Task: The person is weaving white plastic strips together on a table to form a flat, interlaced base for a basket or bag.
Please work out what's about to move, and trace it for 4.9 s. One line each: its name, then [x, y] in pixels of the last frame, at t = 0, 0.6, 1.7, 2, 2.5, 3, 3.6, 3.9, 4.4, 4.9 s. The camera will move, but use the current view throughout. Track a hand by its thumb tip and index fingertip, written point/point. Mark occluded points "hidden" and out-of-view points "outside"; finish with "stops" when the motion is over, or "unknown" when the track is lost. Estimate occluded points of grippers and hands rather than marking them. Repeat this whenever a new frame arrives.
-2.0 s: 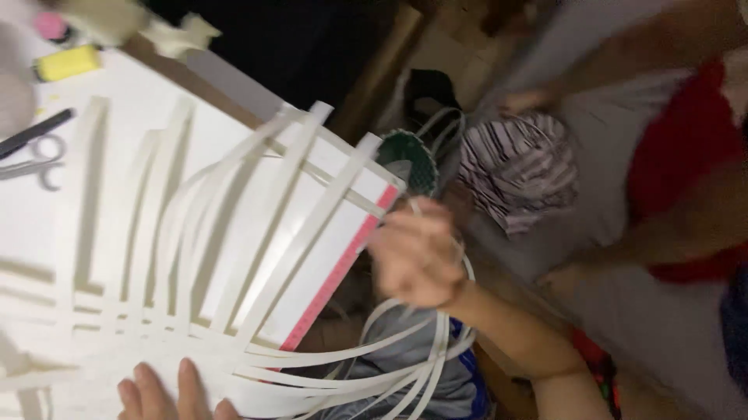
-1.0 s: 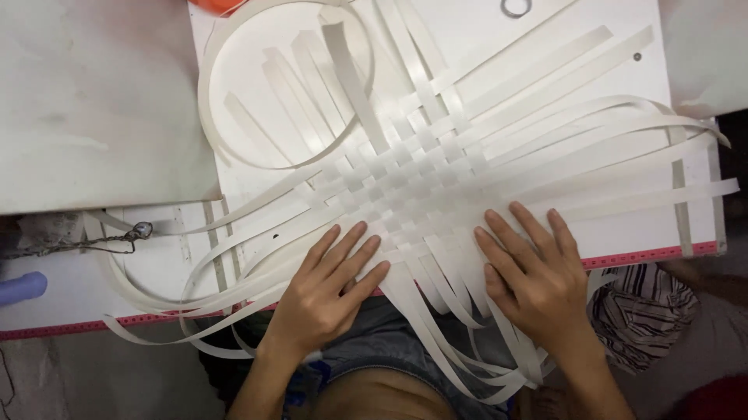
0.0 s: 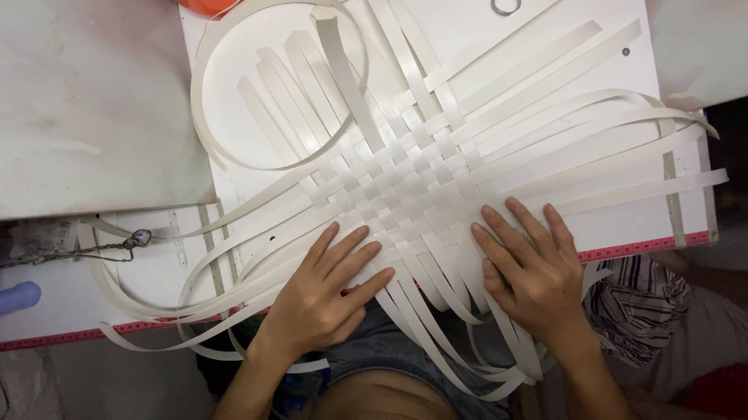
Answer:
left hand: [363, 299]/[392, 271] [391, 294]/[414, 264] [423, 293]/[438, 262] [453, 289]/[468, 250] [453, 280]/[464, 255] [477, 273]/[489, 239] [479, 273]/[499, 235] [471, 277]/[491, 245] [362, 301]/[382, 276] [381, 300]/[406, 270]
right hand: [486, 258]/[475, 230] [489, 259]/[478, 231] [489, 256]/[478, 227] [499, 254]/[488, 217] [527, 241]/[522, 200] [535, 235]/[537, 182] [536, 236]/[527, 196] [535, 237]/[530, 191] [527, 239]/[523, 195] [526, 238]/[519, 199]

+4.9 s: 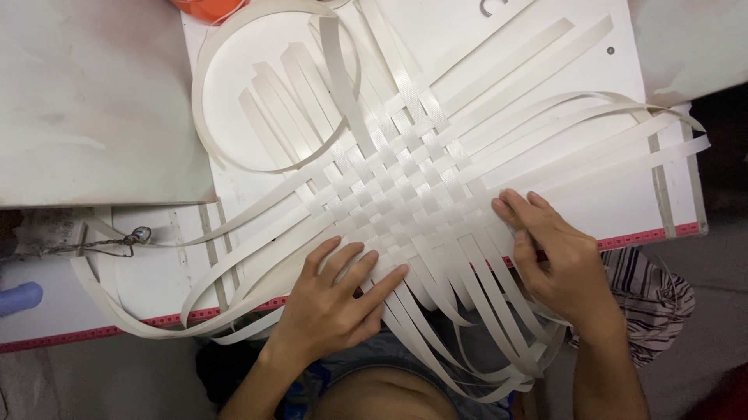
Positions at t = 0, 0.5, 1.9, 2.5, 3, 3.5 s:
woven base of white plastic strips: [395, 189] [394, 187] [397, 184] [407, 191] [468, 179] hidden
green and white woven basket: hidden hidden hidden hidden [690, 263] [529, 277]
left hand: [380, 297]/[403, 266] [398, 297]/[413, 263] [470, 274]/[480, 236] [511, 267]/[527, 234] [493, 303]/[511, 271] [403, 349]/[410, 343]
right hand: [520, 234]/[512, 195] [520, 235]/[512, 198] [524, 232]/[514, 193] [604, 203]/[569, 175] outside [541, 292]/[546, 288]

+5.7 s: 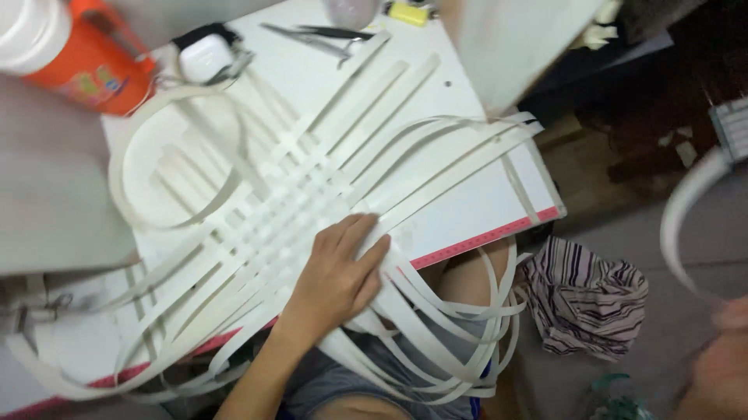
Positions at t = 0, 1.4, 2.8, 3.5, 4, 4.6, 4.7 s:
woven base of white plastic strips: [292, 222] [277, 235] [280, 231] stops
long white plastic strip: [674, 216] [340, 233] [324, 258] [364, 278] [397, 287] [390, 280] [395, 279]
left hand: [374, 269]/[385, 237] [338, 265]/[344, 230] [344, 265]/[358, 228] [346, 265]/[369, 232] [346, 263]/[351, 225] [336, 262]/[354, 232] [336, 261]/[355, 231]
right hand: outside [416, 328]/[405, 314] [401, 317]/[402, 340] [428, 292]/[423, 312] [455, 304]/[445, 314] [438, 292]/[430, 289] [442, 290]/[434, 287]

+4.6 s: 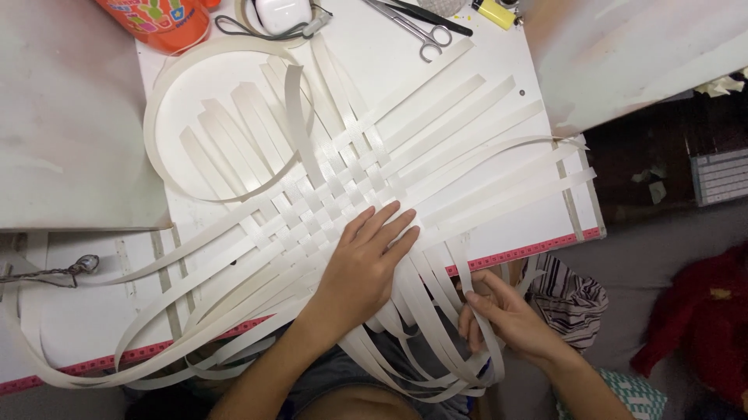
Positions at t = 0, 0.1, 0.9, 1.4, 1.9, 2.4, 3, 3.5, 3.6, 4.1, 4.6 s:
long white plastic strip: [466, 280] [468, 280] [456, 268] [453, 267] [451, 267] [480, 294] [499, 279] [478, 267] [466, 271] [450, 269] [447, 269]
left hand: [390, 257]/[414, 228] [391, 256]/[415, 227] [388, 256]/[410, 228] [384, 252]/[408, 224] [386, 252]/[409, 225] [391, 255]/[420, 242] [393, 254]/[420, 241] [394, 255]/[421, 237] [395, 259]/[421, 230] [402, 252]/[414, 215] [393, 259]/[411, 219]
right hand: [472, 293]/[460, 289] [474, 291]/[463, 287] [458, 277]/[458, 312] [457, 277]/[456, 310] [456, 279]/[455, 313] [496, 322]/[483, 335] [506, 296]/[490, 306] [484, 277]/[475, 300] [474, 282]/[467, 305] [459, 282]/[456, 310] [455, 279]/[452, 307]

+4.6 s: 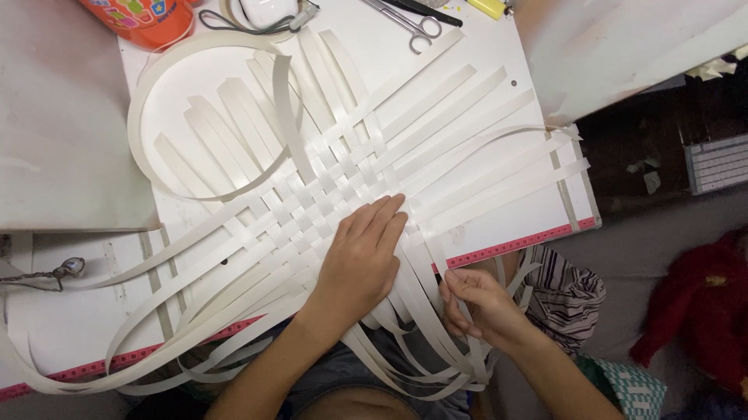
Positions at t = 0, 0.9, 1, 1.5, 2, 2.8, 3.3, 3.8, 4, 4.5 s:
woven base of white plastic strips: [321, 212] [321, 214] [322, 215] [320, 214] [324, 214] [326, 219] [324, 216] [334, 215] [336, 210] [342, 215]
long white plastic strip: [442, 264] [435, 266] [438, 265] [467, 253] [462, 256] [456, 245] [450, 243] [442, 235] [445, 232] [468, 226]
left hand: [387, 255]/[404, 214] [390, 248]/[407, 211] [387, 248]/[404, 210] [389, 245]/[406, 211] [396, 253]/[404, 203] [404, 253]/[410, 205] [392, 258]/[406, 218] [401, 189]/[409, 166] [413, 176]/[415, 155] [423, 175]/[426, 153]
right hand: [450, 273]/[448, 302] [444, 281]/[446, 307] [448, 281]/[449, 303] [481, 271]/[473, 287] [462, 271]/[456, 288] [459, 262]/[440, 256] [457, 258]/[448, 277] [449, 249]/[438, 272] [453, 248]/[442, 268] [473, 238]/[458, 254]

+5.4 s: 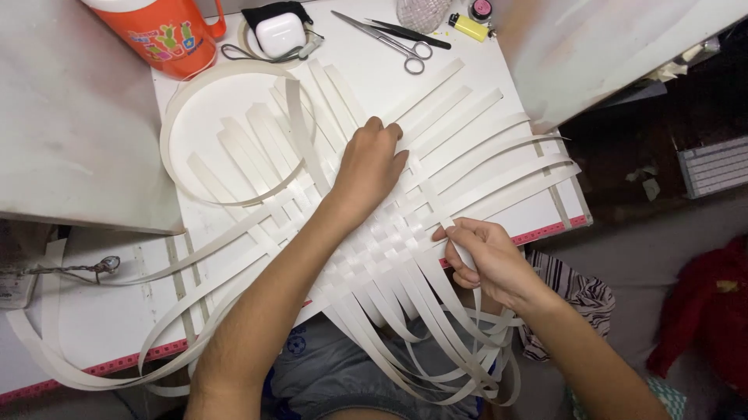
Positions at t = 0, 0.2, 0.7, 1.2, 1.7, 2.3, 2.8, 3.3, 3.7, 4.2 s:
long white plastic strip: [444, 218] [443, 214] [447, 208] [450, 209] [449, 214] [438, 206] [432, 213] [426, 214] stops
left hand: [397, 155]/[395, 139] [397, 155]/[394, 136] [390, 154]/[395, 139] [402, 148]/[400, 135] [401, 157]/[398, 142] [403, 146]/[402, 137] [352, 96]/[353, 96] [347, 93]/[348, 92] [363, 86]/[338, 52] [337, 95]/[331, 78]
right hand: [450, 225]/[437, 237] [453, 223]/[440, 235] [454, 215]/[441, 232] [452, 218]/[439, 228] [454, 225]/[439, 241] [443, 217]/[441, 236] [468, 261]/[456, 287] [458, 266]/[457, 298] [446, 251]/[451, 284] [473, 283]/[469, 303]

